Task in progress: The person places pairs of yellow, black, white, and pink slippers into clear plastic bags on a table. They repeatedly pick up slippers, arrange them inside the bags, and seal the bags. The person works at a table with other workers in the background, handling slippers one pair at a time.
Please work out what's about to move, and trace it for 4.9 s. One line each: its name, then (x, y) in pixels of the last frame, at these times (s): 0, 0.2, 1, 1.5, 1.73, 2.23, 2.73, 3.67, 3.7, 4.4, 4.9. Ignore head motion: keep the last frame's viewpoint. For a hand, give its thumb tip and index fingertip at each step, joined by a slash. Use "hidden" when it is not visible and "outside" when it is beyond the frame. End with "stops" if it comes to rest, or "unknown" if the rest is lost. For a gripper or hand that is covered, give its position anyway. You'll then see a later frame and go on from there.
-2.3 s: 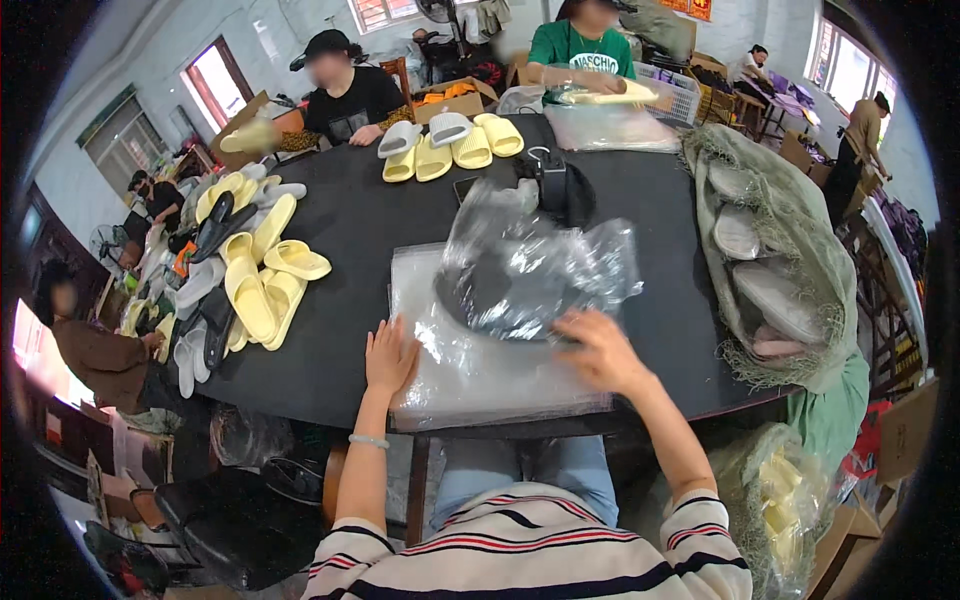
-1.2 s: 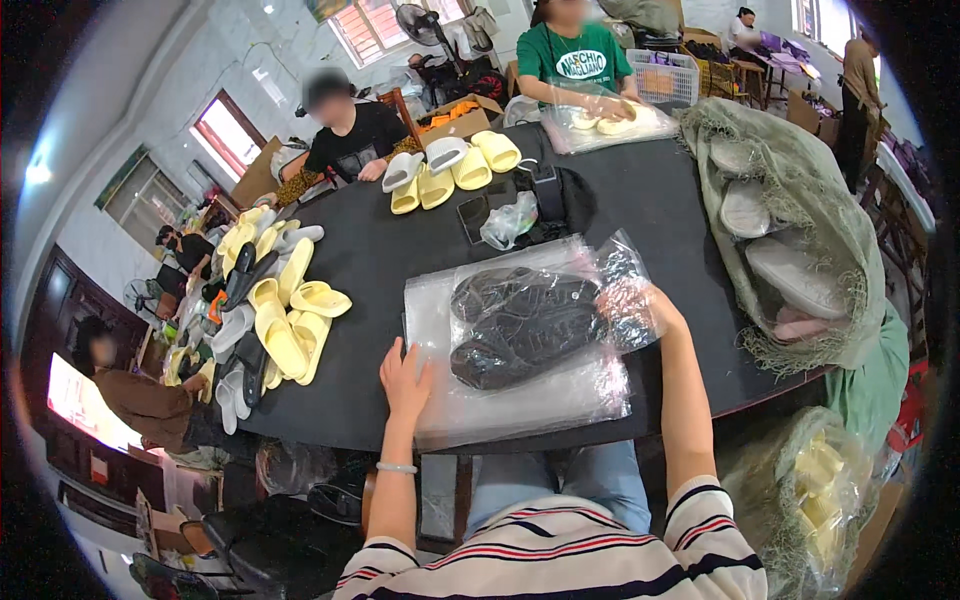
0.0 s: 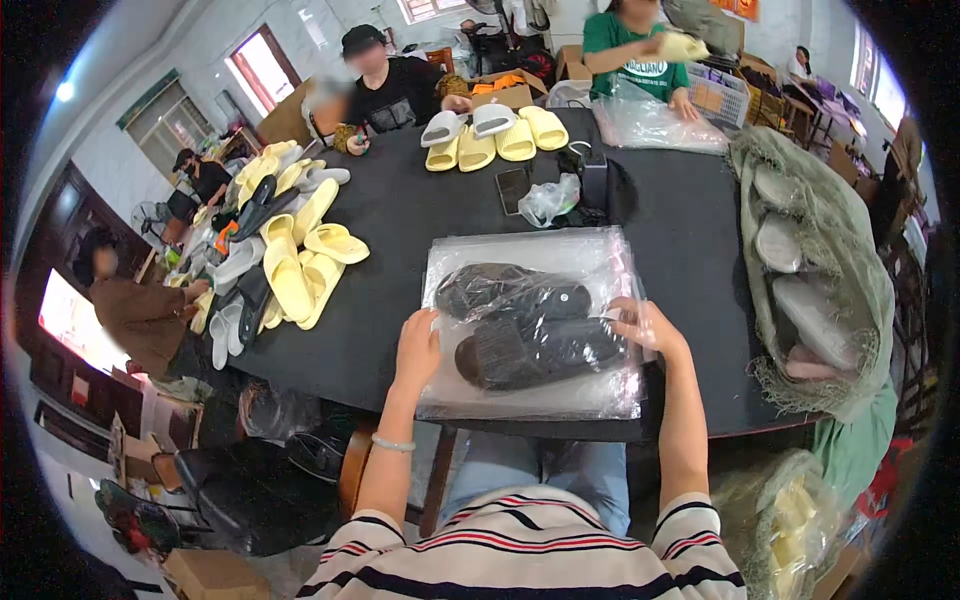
pair of black slippers: (528, 324) (529, 314) (529, 307) (670, 311) (718, 290) (563, 296) (554, 325) (536, 326) (527, 325) (272, 222) (272, 222)
left hand: (437, 333)/(435, 311) (457, 334)/(453, 311) (475, 334)/(460, 308) (488, 342)/(462, 313) (490, 344)/(462, 312) (455, 321)/(424, 295) (451, 328)/(429, 299) (496, 274)/(494, 286) (476, 268)/(475, 280) (346, 239)/(335, 229) (423, 302)/(416, 292)
right hand: (613, 331)/(609, 318) (620, 320)/(624, 311) (539, 318)/(521, 295) (691, 317)/(677, 290) (735, 303)/(741, 280) (589, 293)/(590, 272) (605, 286)/(607, 267) (615, 300)/(611, 288) (615, 301)/(612, 289) (647, 284)/(655, 265) (625, 289)/(638, 268)

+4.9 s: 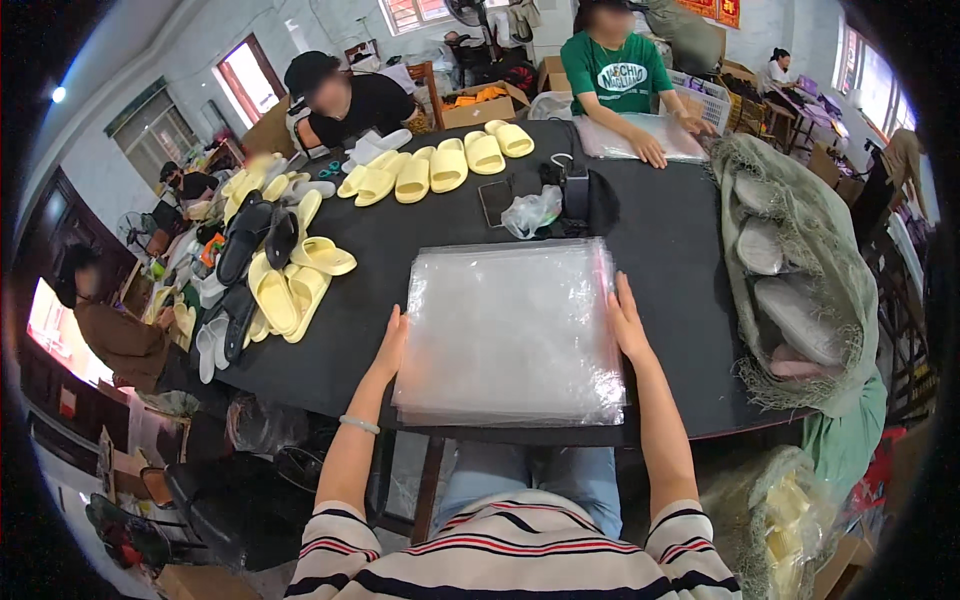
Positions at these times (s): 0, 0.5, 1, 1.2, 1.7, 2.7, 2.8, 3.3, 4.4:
pair of white slippers: (761, 247) (761, 247) (763, 246) (751, 240) (718, 261) (537, 317) (536, 315) (543, 316) (508, 320)
clear plastic bag: hidden (763, 250) (763, 246) (753, 233) (718, 256) (525, 313) (524, 312) (540, 309) (518, 327)
left hand: (409, 315)/(402, 305) (420, 343)/(415, 317) (424, 341)/(422, 317) (425, 339)/(423, 315) (427, 339)/(426, 317) (414, 332)/(412, 310) (425, 325)/(418, 304) (454, 319)/(448, 303) (449, 338)/(445, 315)
right hand: (608, 298)/(621, 277) (584, 323)/(602, 290) (759, 255)/(751, 268) (750, 266)/(752, 270) (711, 270)/(723, 285) (614, 309)/(621, 284) (614, 317)/(619, 301) (638, 309)/(625, 315) (529, 340)/(521, 298)

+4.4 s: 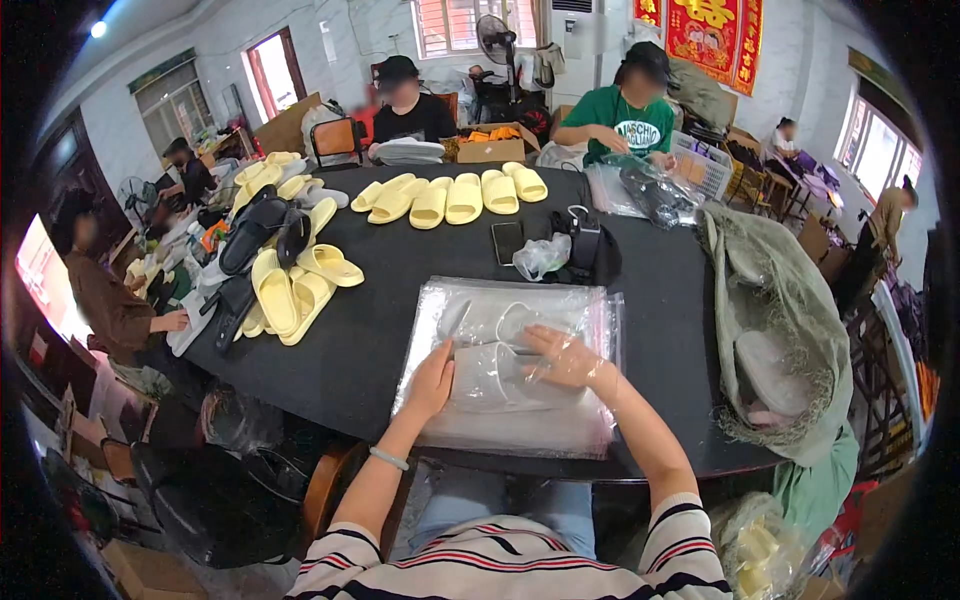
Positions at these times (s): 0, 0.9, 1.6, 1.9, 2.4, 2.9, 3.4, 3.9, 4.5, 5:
pair of white slippers: (513, 352) (687, 348) (524, 348) (661, 383) (534, 334) (538, 353) (538, 353) (538, 353) (525, 351) (439, 357)
clear plastic bag: (519, 360) (519, 363) (516, 359) (511, 364) (511, 364) (511, 365) (502, 370) stops
left hand: (448, 364)/(446, 342) (485, 390)/(460, 350) (477, 386)/(450, 347) (479, 384)/(449, 346) (468, 380)/(446, 344) (438, 372)/(420, 350) (410, 397)/(396, 377) (402, 406)/(397, 384) (532, 350)/(529, 333) (424, 331)/(431, 318)
right hand: (526, 374)/(523, 334) (706, 355)/(707, 343) (531, 337)/(520, 342) (666, 385)/(655, 384) (544, 321)/(552, 319) (596, 349)/(599, 334) (592, 353)/(593, 338) (583, 361)/(586, 340) (589, 357)/(586, 338) (583, 364)/(582, 349)

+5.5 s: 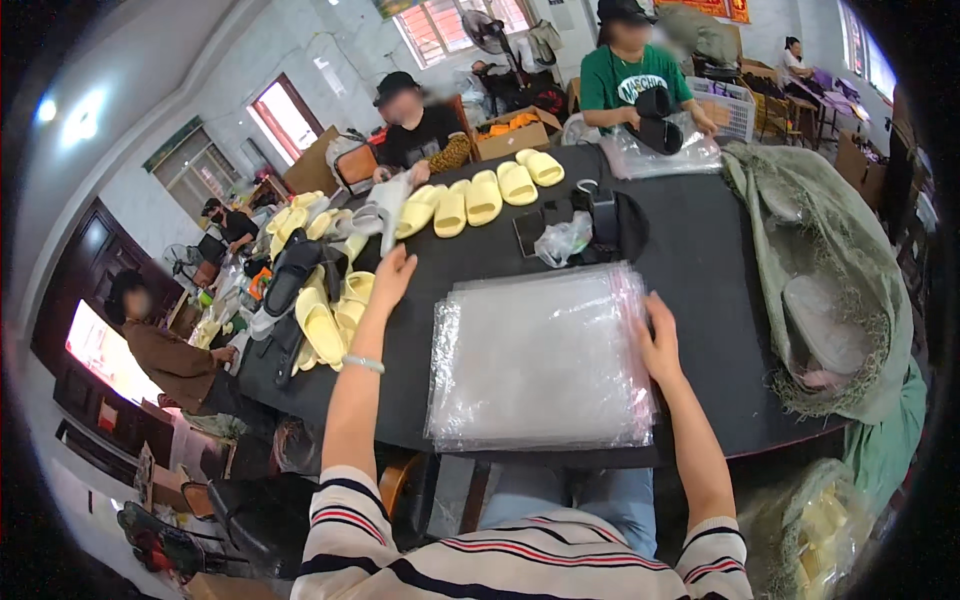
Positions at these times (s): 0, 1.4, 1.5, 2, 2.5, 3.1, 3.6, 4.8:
pair of white slippers: (822, 322) (822, 322) (822, 322) (822, 322) (813, 315) (574, 309) (545, 364) (533, 351)
clear plastic bag: hidden (822, 323) (822, 323) (822, 323) (817, 318) (580, 308) (539, 364) (541, 359)
left hand: (409, 259)/(400, 249) (492, 359)/(477, 334) (489, 360)/(475, 334) (490, 358)/(475, 333) (498, 357)/(481, 332) (496, 359)/(479, 334) (463, 343)/(467, 337) (468, 328)/(459, 303)
right hand: (639, 325)/(646, 300) (606, 364)/(613, 330) (617, 355)/(622, 322) (807, 332)/(804, 333) (810, 333)/(805, 327) (614, 358)/(627, 323) (547, 428)/(528, 412) (635, 411)/(624, 415)

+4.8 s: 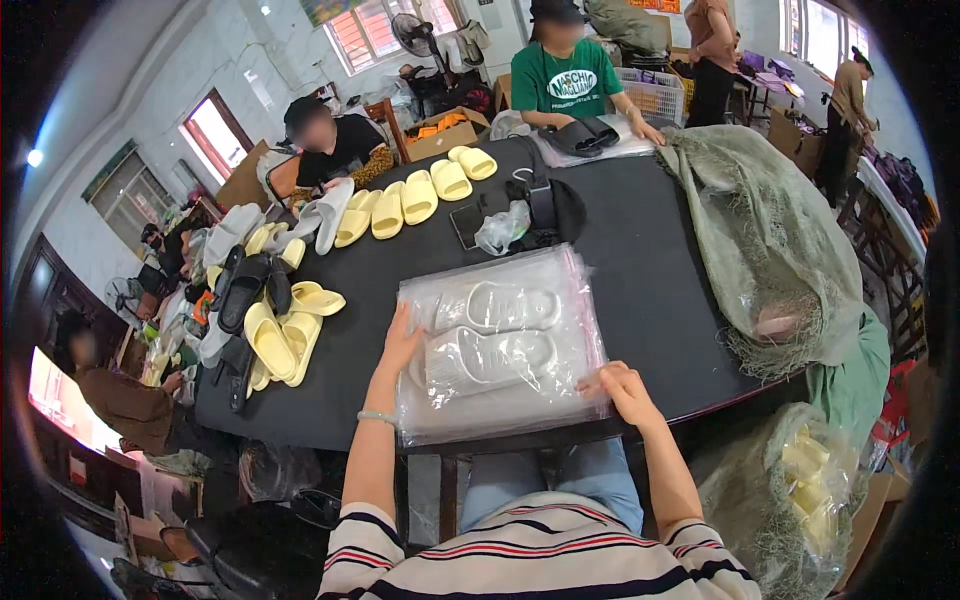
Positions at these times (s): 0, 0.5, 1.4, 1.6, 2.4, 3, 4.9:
pair of white slippers: (489, 336) (491, 338) (490, 337) (501, 331) (713, 261) (516, 356) (493, 329)
left hand: (419, 324)/(407, 301) (428, 342)/(424, 328) (440, 347)/(433, 327) (444, 347)/(432, 328) (462, 356)/(433, 330) (444, 355)/(423, 332) (497, 341)/(491, 324)
right hand: (598, 380)/(587, 387) (596, 346)/(601, 350) (485, 346)/(479, 327) (499, 336)/(498, 323) (717, 271)/(712, 258) (497, 354)/(486, 345) (569, 329)/(564, 318)

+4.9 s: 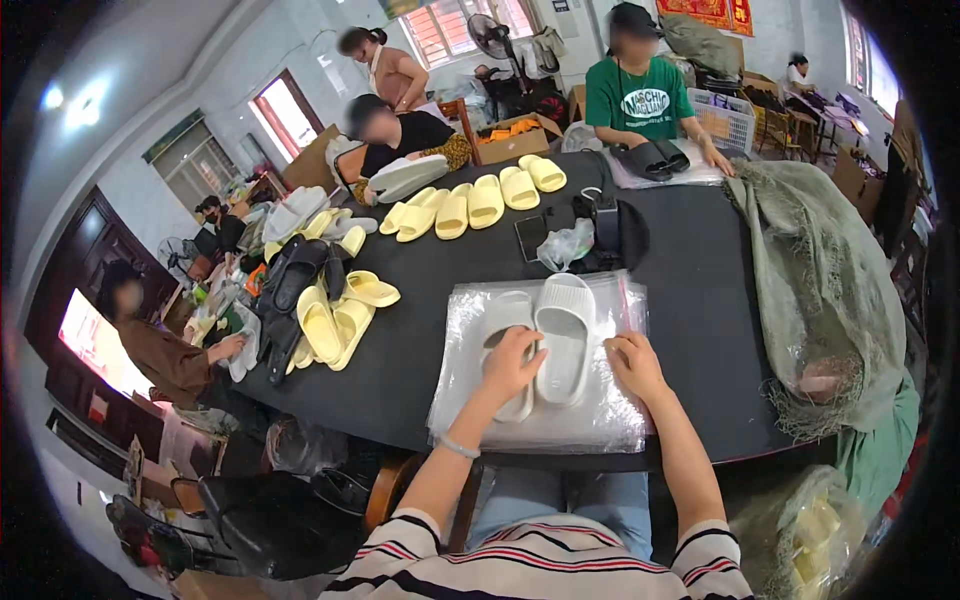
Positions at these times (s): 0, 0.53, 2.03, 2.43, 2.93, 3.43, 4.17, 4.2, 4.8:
pair of white slippers: (540, 345) (498, 348) (373, 247) stops
pair of pink slippers in clear bag: (823, 376) (823, 376) (823, 376) (823, 376) (823, 377) (670, 300) (539, 334) stops
left hand: (542, 358)/(538, 340) (507, 358)/(501, 342) (459, 357)/(447, 334) (461, 362)/(450, 339) (463, 361)/(452, 337) (468, 364)/(456, 341) (463, 363)/(453, 339) (463, 364)/(453, 339) (465, 391)/(464, 381)
right hand: (616, 355)/(612, 343) (616, 356)/(612, 344) (624, 342)/(629, 320) (713, 340)/(726, 309) (811, 388)/(811, 369) (758, 283)/(747, 264) (625, 357)/(647, 325) stops

